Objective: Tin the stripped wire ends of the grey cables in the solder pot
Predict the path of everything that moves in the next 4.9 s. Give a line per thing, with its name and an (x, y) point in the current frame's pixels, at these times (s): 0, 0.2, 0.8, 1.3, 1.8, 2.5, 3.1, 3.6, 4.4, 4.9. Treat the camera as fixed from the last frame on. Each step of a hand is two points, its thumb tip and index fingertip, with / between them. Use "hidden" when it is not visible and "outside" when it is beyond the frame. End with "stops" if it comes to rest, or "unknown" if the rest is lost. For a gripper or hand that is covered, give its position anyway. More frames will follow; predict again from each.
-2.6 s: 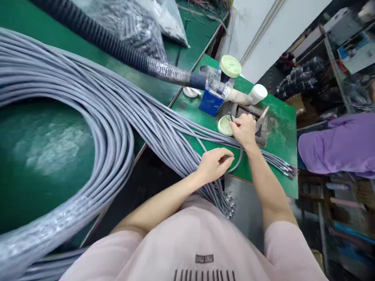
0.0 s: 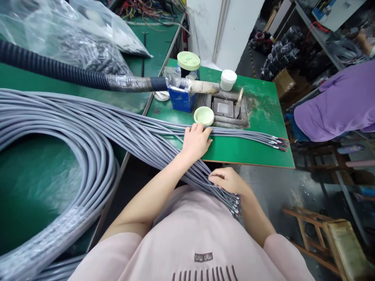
grey cable with stripped wire ends: hidden (217, 186) (243, 178) (227, 181) (226, 176) (230, 179) (229, 176) (228, 162) (233, 149) (238, 141)
left hand: (210, 140)/(212, 130) (210, 138)/(211, 135) (220, 165)/(221, 158) (230, 159)/(226, 165) (220, 146)/(215, 148) (227, 159)/(224, 159) (226, 154)/(222, 155) (217, 146)/(213, 148) (214, 146)/(209, 150) (210, 143)/(206, 149)
right hand: (210, 178)/(208, 182) (207, 170)/(202, 170) (258, 154)/(248, 148) (226, 171)/(220, 174) (224, 169)/(218, 171) (224, 161)/(221, 152) (229, 156)/(225, 158) (218, 124)/(219, 131) (204, 115)/(209, 116) (230, 104)/(233, 109)

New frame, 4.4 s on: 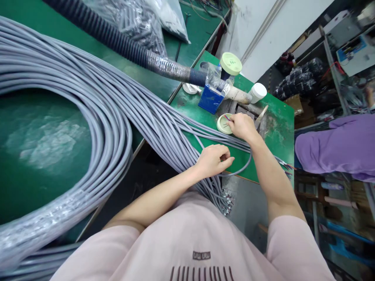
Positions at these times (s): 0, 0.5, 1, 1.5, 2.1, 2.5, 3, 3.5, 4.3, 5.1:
grey cable with stripped wire ends: (246, 165) (249, 156) (246, 154) (247, 153) (247, 154) (256, 184) (245, 198) (241, 194) (244, 200) (239, 194)
left hand: (234, 159)/(227, 162) (233, 157)/(226, 160) (233, 156)/(226, 160) (233, 156)/(226, 160) (233, 156)/(226, 160) (236, 158)/(235, 156) (238, 152)/(234, 154) (243, 164)/(246, 160) (254, 192)/(249, 190) (244, 177)/(243, 177)
right hand: (228, 123)/(230, 125) (253, 119)/(254, 125) (249, 119)/(250, 123) (250, 119)/(251, 123) (251, 119)/(251, 123) (256, 142)/(257, 153) (243, 161)/(238, 156) (246, 168)/(249, 155) (251, 160)/(245, 166) (247, 156)/(245, 156)

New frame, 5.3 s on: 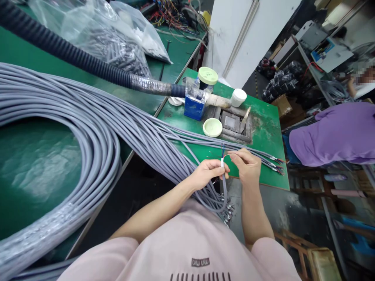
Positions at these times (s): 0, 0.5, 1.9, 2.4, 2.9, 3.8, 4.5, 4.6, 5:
grey cable with stripped wire ends: (225, 188) (223, 184) (240, 151) (240, 149) (245, 144) (253, 137) (233, 193) (234, 193) (234, 198)
left hand: (226, 169)/(228, 171) (219, 161)/(223, 163) (229, 176)/(229, 176) (229, 176)/(229, 176) (229, 177)/(228, 176) (225, 197)/(233, 194) (224, 168)/(229, 168) stops
right hand: (231, 154)/(229, 155) (229, 168)/(223, 162) (219, 115)/(217, 116) (219, 113)/(216, 115) unknown

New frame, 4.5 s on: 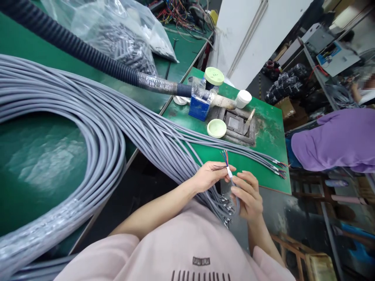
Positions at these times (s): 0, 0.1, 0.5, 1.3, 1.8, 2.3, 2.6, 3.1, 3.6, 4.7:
grey cable with stripped wire ends: (236, 195) (236, 195) (237, 201) (229, 206) (235, 147) (242, 151) (247, 150) stops
grey cable with stripped wire ends: hidden hidden hidden hidden hidden hidden (248, 176) (229, 183) (226, 177) (229, 177)
left hand: (229, 171)/(233, 170) (229, 171)/(233, 170) (229, 172)/(233, 171) (228, 166)/(225, 177) (220, 151)/(222, 146) (227, 151)/(225, 149) (225, 174)/(221, 173) (231, 169)/(228, 171) (226, 159)/(222, 157) (225, 157)/(222, 159)
right hand: (233, 196)/(231, 191) (232, 196)/(231, 191) (232, 197)/(232, 191) (226, 202)/(226, 195) (269, 208)/(264, 207) (229, 177)/(224, 171) (277, 172)/(269, 164) (224, 187)/(216, 188) (223, 179)/(217, 183) (226, 180)/(230, 164)

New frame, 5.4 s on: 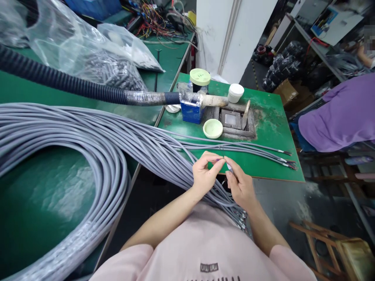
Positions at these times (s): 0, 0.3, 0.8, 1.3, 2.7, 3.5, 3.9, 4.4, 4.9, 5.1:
grey cable with stripped wire ends: (231, 173) (233, 171) (247, 170) (243, 164) (250, 149) (249, 149) (246, 177) (236, 185) (233, 188) (231, 196)
left hand: (223, 161)/(222, 160) (225, 162)/(227, 158) (218, 155)/(222, 151) (222, 159)/(226, 157) (223, 158)/(224, 156) (223, 159)/(224, 156) (223, 159)/(225, 156) (231, 167)/(234, 172) (233, 169)/(234, 173) (238, 180)/(238, 185)
right hand: (228, 174)/(224, 159) (228, 169)/(223, 157) (228, 132)/(223, 126) (217, 131)/(212, 129) (237, 119)/(233, 116) (237, 119)/(233, 116) (232, 149)/(235, 129) (235, 165)/(231, 152) (237, 160)/(237, 159) (237, 159)/(235, 156)

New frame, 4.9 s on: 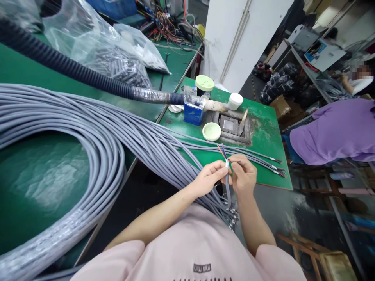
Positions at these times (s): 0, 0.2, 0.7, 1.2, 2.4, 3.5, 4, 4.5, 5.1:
grey cable with stripped wire ends: (227, 187) (225, 194) (220, 193) (218, 194) (222, 184) (219, 191) (218, 193) (218, 193) (223, 188)
left hand: (229, 169)/(229, 174) (233, 178)/(232, 184) (229, 180)/(228, 187) (226, 176)/(225, 183) (222, 164)/(225, 169) (223, 176)/(225, 181) (221, 177)/(224, 182) (222, 179)/(224, 184) (226, 173)/(226, 176)
right hand: (233, 161)/(233, 160) (233, 161)/(231, 158) (240, 149)/(237, 156) (230, 155)/(228, 158) (231, 174)/(227, 168) (228, 154)/(228, 158) (238, 146)/(239, 152) (229, 154)/(228, 155) (255, 152)/(254, 153)

